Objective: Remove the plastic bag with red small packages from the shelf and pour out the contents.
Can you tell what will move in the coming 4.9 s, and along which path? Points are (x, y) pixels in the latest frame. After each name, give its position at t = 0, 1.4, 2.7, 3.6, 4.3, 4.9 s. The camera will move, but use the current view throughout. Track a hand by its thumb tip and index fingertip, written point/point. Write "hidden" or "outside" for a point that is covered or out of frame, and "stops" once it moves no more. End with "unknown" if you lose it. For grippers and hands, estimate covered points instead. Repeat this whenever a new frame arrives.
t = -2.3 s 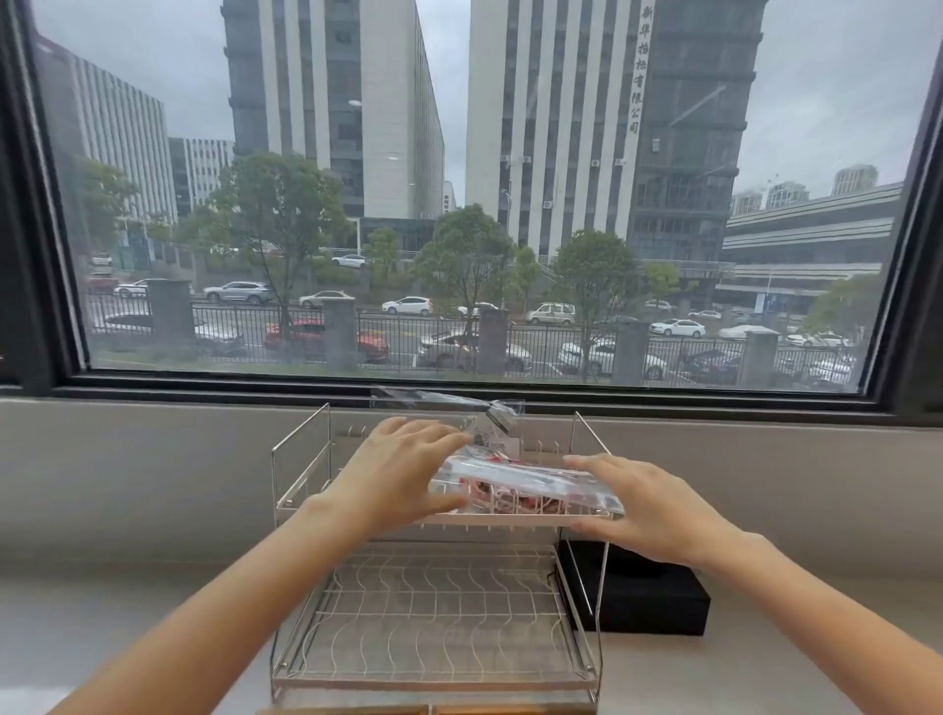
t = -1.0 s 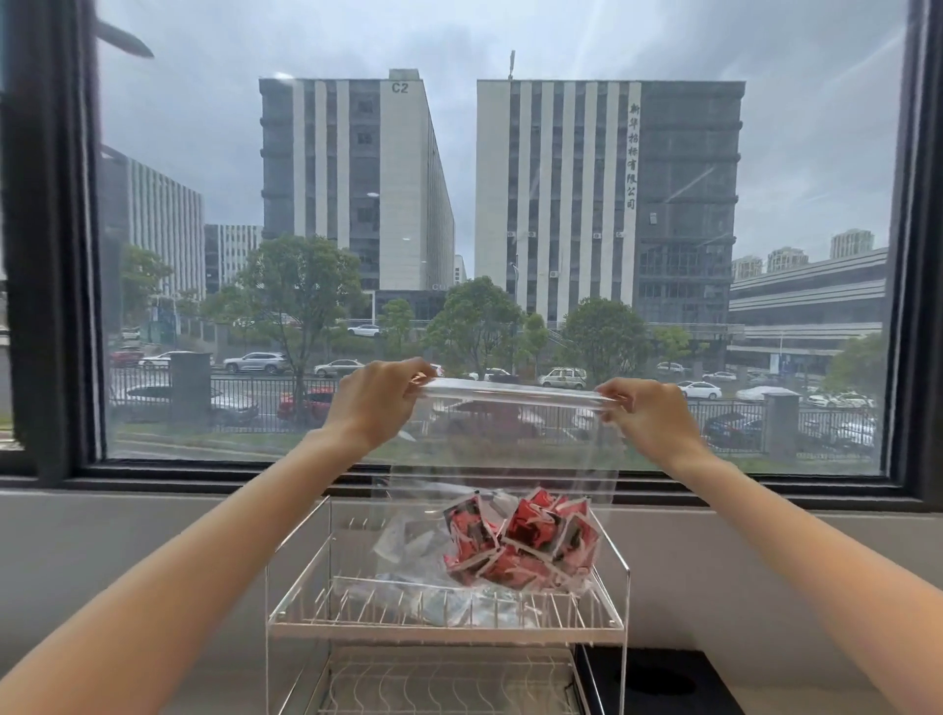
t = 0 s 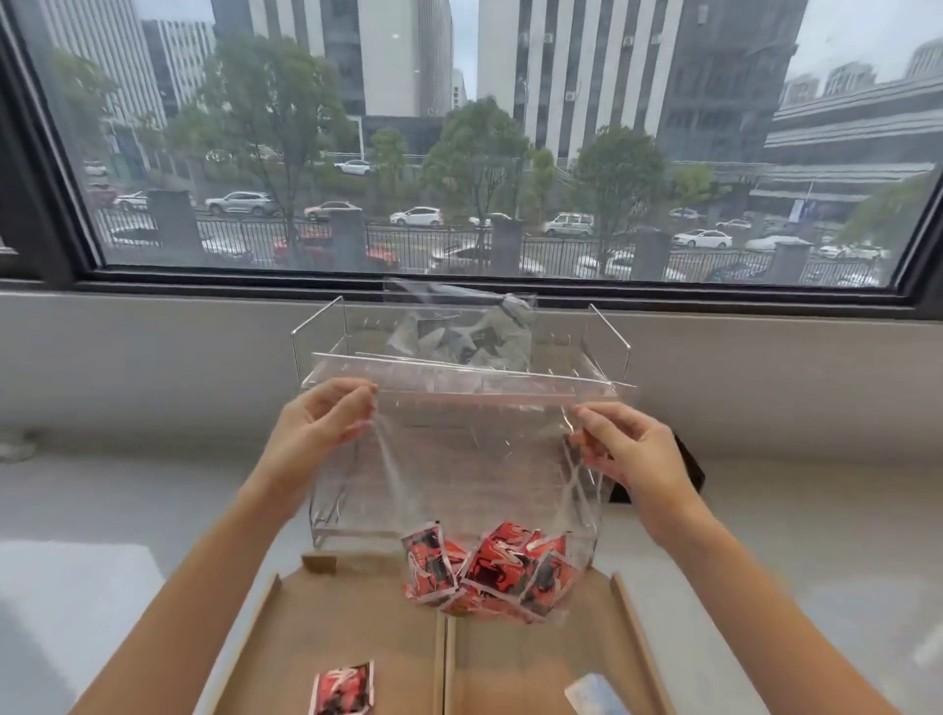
clear plastic bag for red packets: (483, 486) (478, 609) (484, 631) (489, 668) (486, 662) (488, 636)
bunch of red packets: (491, 570) (487, 680) (479, 702) stops
left hand: (368, 398)/(380, 397) (425, 624)/(438, 604) (434, 548)/(446, 544) (462, 585)/(450, 586) (455, 589)/(453, 593) (454, 587)/(444, 574)
right hand: (574, 420)/(566, 417) (538, 657)/(548, 625) (497, 537)/(489, 538) (470, 594)/(454, 610) (477, 559)/(473, 562) (499, 508)/(497, 511)

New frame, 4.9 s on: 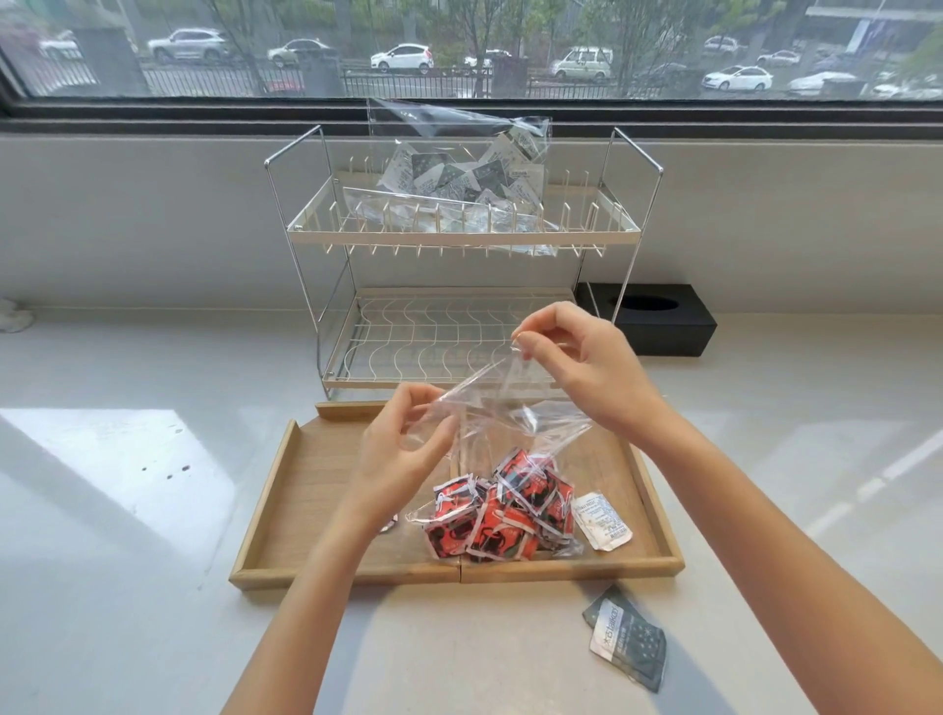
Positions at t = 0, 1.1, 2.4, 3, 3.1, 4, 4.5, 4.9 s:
clear plastic bag for red packets: (501, 454) (507, 425) (506, 407) (482, 400) (484, 404) (462, 412) (419, 427) (377, 449)
bunch of red packets: (498, 510) (508, 513) (506, 509) (495, 502) (493, 505) (492, 495) (448, 503) (408, 507)
left hand: (466, 416)/(455, 404) (419, 381)/(427, 388) (412, 359)/(422, 372) (398, 354)/(416, 355) (402, 372)/(408, 361) (453, 485)/(435, 484) (400, 505)/(389, 475) (349, 507)/(347, 475)
right hand: (511, 338)/(509, 340) (572, 329)/(555, 333) (636, 239)/(632, 252) (538, 460)/(571, 418) (522, 493)/(551, 438) (510, 483)/(541, 458) (487, 468)/(507, 467) (443, 458)/(447, 484)

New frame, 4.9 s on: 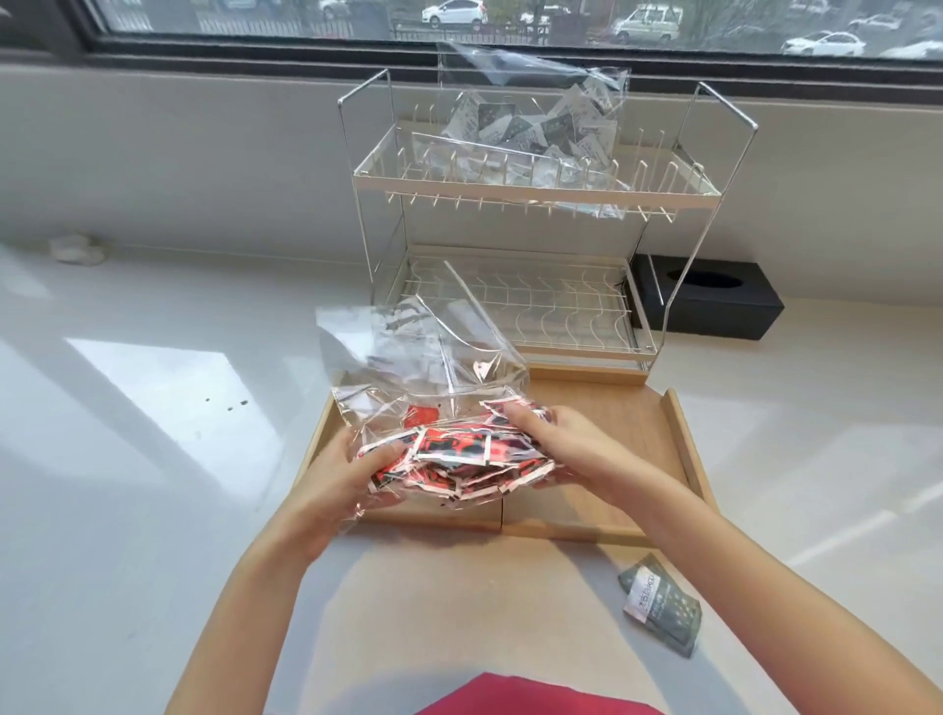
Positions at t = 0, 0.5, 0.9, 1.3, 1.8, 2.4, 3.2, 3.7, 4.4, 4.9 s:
clear plastic bag for red packets: (435, 395) (435, 418) (444, 397) (441, 372) (434, 338) (433, 311) (419, 213) (488, 200) (569, 202) (584, 371)
bunch of red packets: (457, 456) (445, 443) (444, 406) (441, 380) (437, 414) (435, 419) stops
left hand: (406, 447)/(402, 418) (387, 444)/(383, 425) (378, 405)/(373, 365) (378, 365)/(375, 335) (351, 333)/(348, 284) (308, 287)/(311, 226) (180, 118)/(205, 118) (225, 113)/(298, 168) (421, 116)/(438, 96) (449, 348)/(465, 340)
right hand: (499, 410)/(501, 435) (496, 422)/(502, 415) (505, 377)/(497, 349) (508, 334)/(494, 322) (518, 286)/(504, 277) (562, 219)/(528, 219) (616, 87)/(592, 86) (729, 64)/(648, 122) (732, 152)/(731, 97) (746, 373)/(732, 362)

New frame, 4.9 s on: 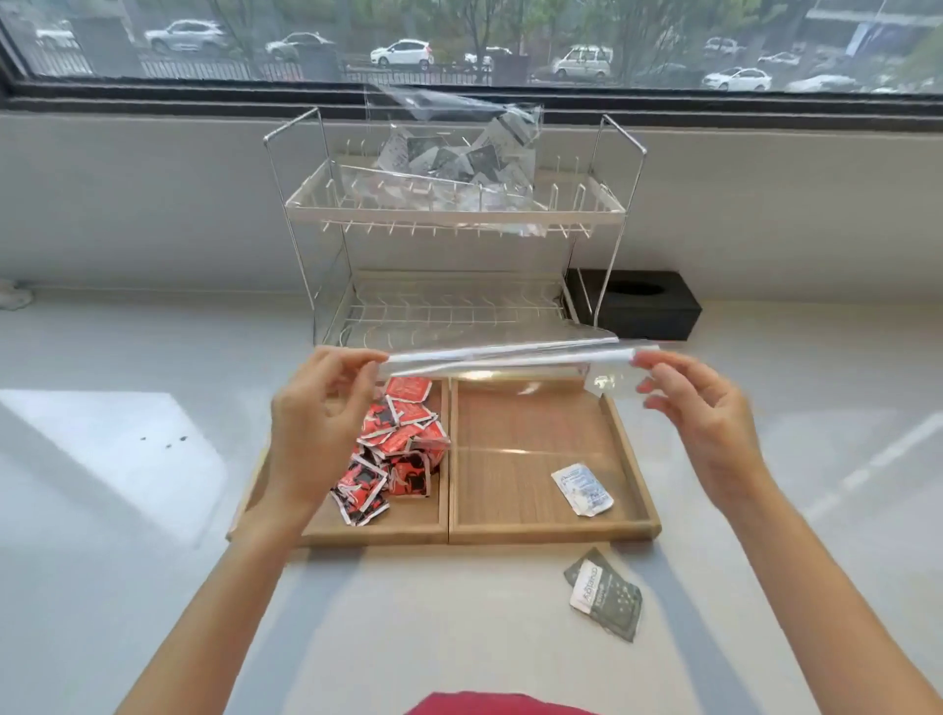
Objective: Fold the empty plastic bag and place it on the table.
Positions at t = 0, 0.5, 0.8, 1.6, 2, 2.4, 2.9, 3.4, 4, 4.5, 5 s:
clear plastic bag for red packets: (501, 376) (498, 465) (497, 456) (479, 455) (477, 408) (508, 386) (606, 356) (728, 308) (676, 403) (669, 404) (677, 393)
left hand: (373, 363)/(388, 355) (396, 505)/(383, 458) (379, 439)/(373, 432) (381, 410)/(378, 405) (366, 374)/(373, 353) (400, 373)/(407, 358) (527, 325)/(528, 321) (671, 298)/(682, 282) (661, 419)/(650, 426) (678, 421)/(656, 401) (678, 403)/(657, 383)
right hand: (645, 367)/(631, 358) (614, 480)/(609, 474) (608, 440)/(605, 432) (569, 428)/(578, 410) (582, 375)/(584, 348) (626, 358)/(618, 333) (760, 313)/(752, 313) (880, 282)/(883, 271) (796, 424)/(781, 415) (745, 411)/(733, 401) (737, 404)/(728, 381)

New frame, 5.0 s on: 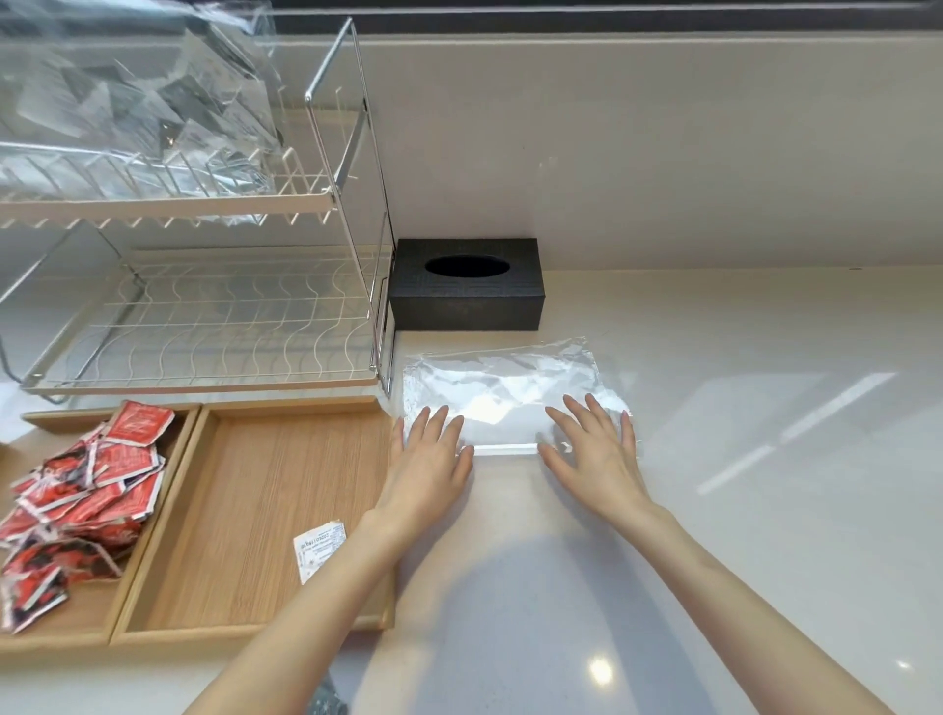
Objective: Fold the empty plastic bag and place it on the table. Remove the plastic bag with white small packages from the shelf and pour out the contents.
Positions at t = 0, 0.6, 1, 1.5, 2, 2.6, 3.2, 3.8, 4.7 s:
clear plastic bag for red packets: (511, 401) (470, 414) stops
clear plastic bag of white packets: (147, 118) (147, 118) (147, 118) (147, 118) (147, 118) (130, 129) (76, 77) outside (116, 413)
left hand: (465, 437)/(457, 404) (354, 455)/(341, 398) (188, 425)/(178, 357) outside outside outside outside unknown
right hand: (544, 434)/(549, 398) (432, 453)/(439, 386) (276, 428)/(286, 348) (125, 323)/(145, 242) (27, 107)/(59, 41) (62, 156)/(110, 180) outside unknown

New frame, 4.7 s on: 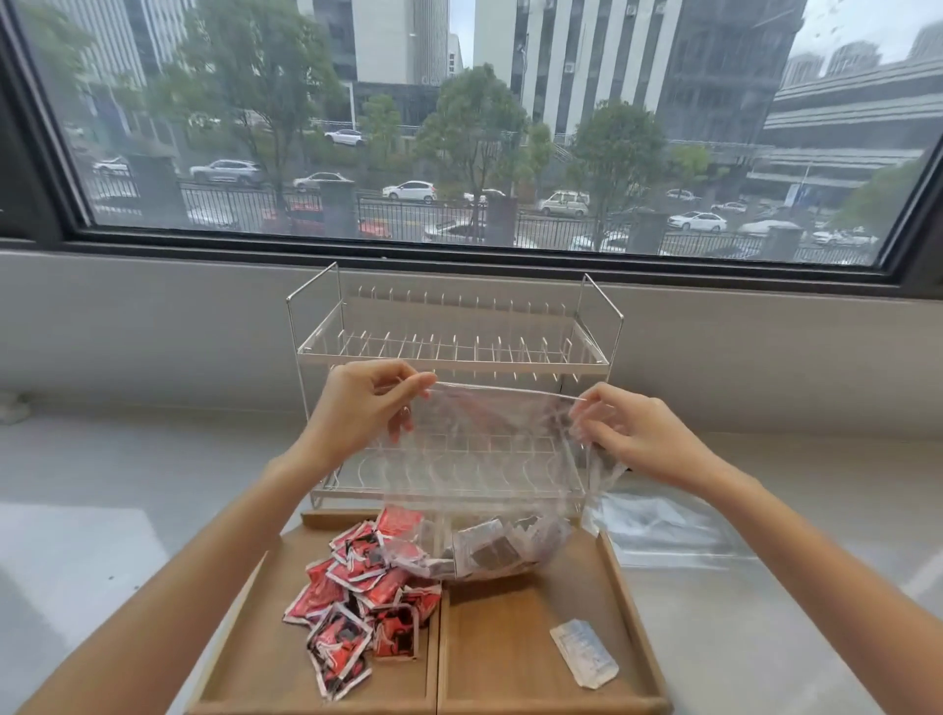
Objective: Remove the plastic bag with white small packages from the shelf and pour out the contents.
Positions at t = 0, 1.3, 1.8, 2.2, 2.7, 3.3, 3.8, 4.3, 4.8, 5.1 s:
clear plastic bag of white packets: (489, 486) (519, 558) (510, 562) (514, 575) (522, 560) (523, 564) (521, 539) (518, 544) (502, 519) (497, 533)
left hand: (432, 378)/(428, 398) (463, 472)/(483, 474) (466, 477)/(492, 458) (464, 477)/(486, 464) (459, 473)/(460, 501) (474, 475)/(495, 486) (458, 484)/(477, 493) (443, 469)/(464, 478) (414, 460)/(434, 468) (408, 459)/(427, 464)
right hand: (575, 421)/(567, 419) (478, 466)/(461, 501) (465, 471)/(450, 492) (458, 505)/(450, 496) (503, 452)/(483, 438) (484, 466)/(478, 504) (540, 382)/(540, 405) (536, 481)/(535, 500) (539, 444)/(531, 480) (558, 492)/(566, 498)

